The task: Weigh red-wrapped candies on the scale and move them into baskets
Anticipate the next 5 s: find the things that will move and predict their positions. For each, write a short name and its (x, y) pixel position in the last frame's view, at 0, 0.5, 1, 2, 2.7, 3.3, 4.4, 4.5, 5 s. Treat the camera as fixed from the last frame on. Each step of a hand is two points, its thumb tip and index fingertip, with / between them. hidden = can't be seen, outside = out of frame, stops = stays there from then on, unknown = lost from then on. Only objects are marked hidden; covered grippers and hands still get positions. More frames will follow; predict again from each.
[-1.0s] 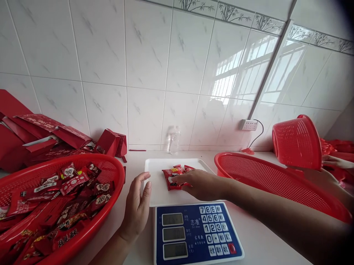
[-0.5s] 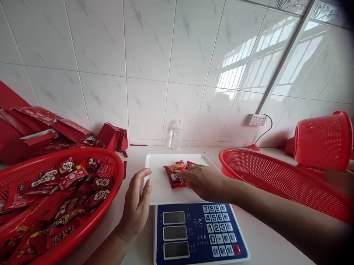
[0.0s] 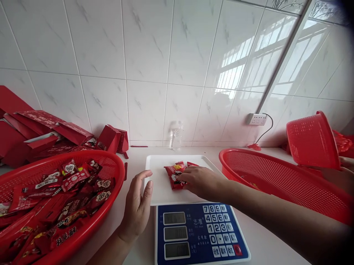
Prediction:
red LOVE candy packet: (175, 177) (173, 169) (151, 170) (161, 181) (162, 179) (161, 180) (169, 176) (168, 176) (168, 182)
left hand: (149, 181)/(151, 173) (151, 182)/(157, 184) (158, 183)/(162, 181) (154, 186)/(163, 176) (159, 186)/(166, 179) (161, 187)/(166, 178) (157, 182)/(155, 180) (158, 183)/(156, 181) (164, 192)/(169, 184)
right hand: (184, 186)/(177, 183) (182, 169)/(174, 170) (167, 194)/(158, 196) (161, 197)/(164, 195) (161, 187)/(166, 194) (155, 195)/(154, 194) (164, 192)/(167, 184) (162, 193)/(167, 186) (164, 197)/(168, 196)

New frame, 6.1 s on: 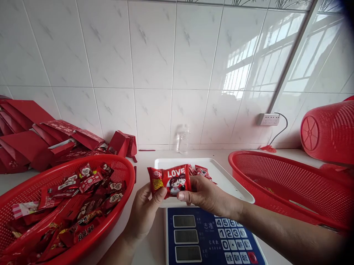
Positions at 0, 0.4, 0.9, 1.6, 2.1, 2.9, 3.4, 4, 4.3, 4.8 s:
red LOVE candy packet: (169, 181) (165, 184) (166, 190) (171, 188) (172, 191) (171, 183) (168, 186) (171, 183) (174, 180) (181, 184)
left hand: (165, 185)/(172, 180) (173, 192)/(178, 188) (164, 182)/(166, 187) (173, 190)/(178, 183) (177, 196)/(179, 181) (169, 188)/(173, 175) (167, 185)/(169, 178) (174, 191)/(182, 185) (173, 190)/(179, 186) (165, 184)/(163, 175)
right hand: (175, 197)/(179, 198) (171, 196)/(184, 204) (172, 197)/(178, 202) (171, 197)/(177, 192) (169, 191)/(179, 194) (172, 190)/(177, 188) (171, 206)/(172, 199) (172, 198)/(177, 202) (176, 188)/(181, 200) (197, 179)/(195, 166)

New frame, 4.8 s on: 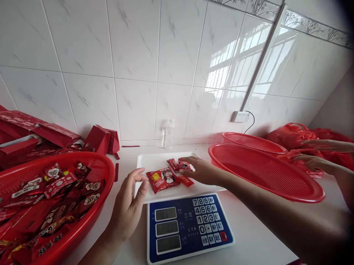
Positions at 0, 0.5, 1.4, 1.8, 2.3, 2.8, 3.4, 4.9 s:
red LOVE candy packet: (162, 179) (162, 179) (162, 179) (162, 179) (162, 179) (157, 179) (243, 167) hidden
red-wrapped candy: (184, 174) (192, 161) hidden hidden hidden hidden hidden hidden
left hand: (145, 180)/(144, 171) (147, 181)/(145, 175) (146, 181)/(147, 174) (144, 180)/(146, 174) (147, 182)/(149, 175) (142, 179)/(145, 174) (142, 181)/(145, 176) (76, 192)/(80, 176)
right hand: (179, 172)/(178, 160) (188, 161)/(191, 158) (218, 151)/(214, 147) (172, 168)/(166, 162) (226, 157)/(217, 154) (162, 184)/(152, 173) (239, 162)/(235, 151) unknown

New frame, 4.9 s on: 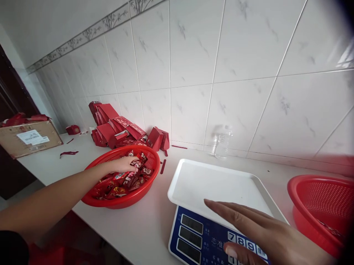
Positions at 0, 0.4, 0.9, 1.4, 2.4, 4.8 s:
dark red packet with white label: hidden (137, 159) (189, 154) (209, 175) (208, 193) (208, 193)
red candy packet with white ends: hidden hidden (196, 172) (234, 190) (234, 198) (234, 198)
left hand: (138, 171)/(141, 161) (139, 166)/(143, 157) (199, 169)/(197, 156) (214, 178)/(218, 172) (170, 155)/(167, 147) unknown

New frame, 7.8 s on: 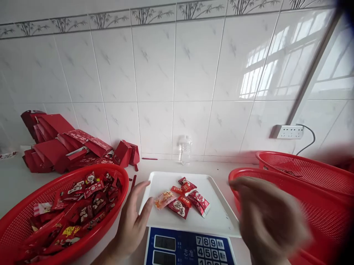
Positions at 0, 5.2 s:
left hand: (150, 199)/(148, 183) (203, 208)/(198, 187)
right hand: (217, 183)/(211, 171) (225, 233)/(218, 223)

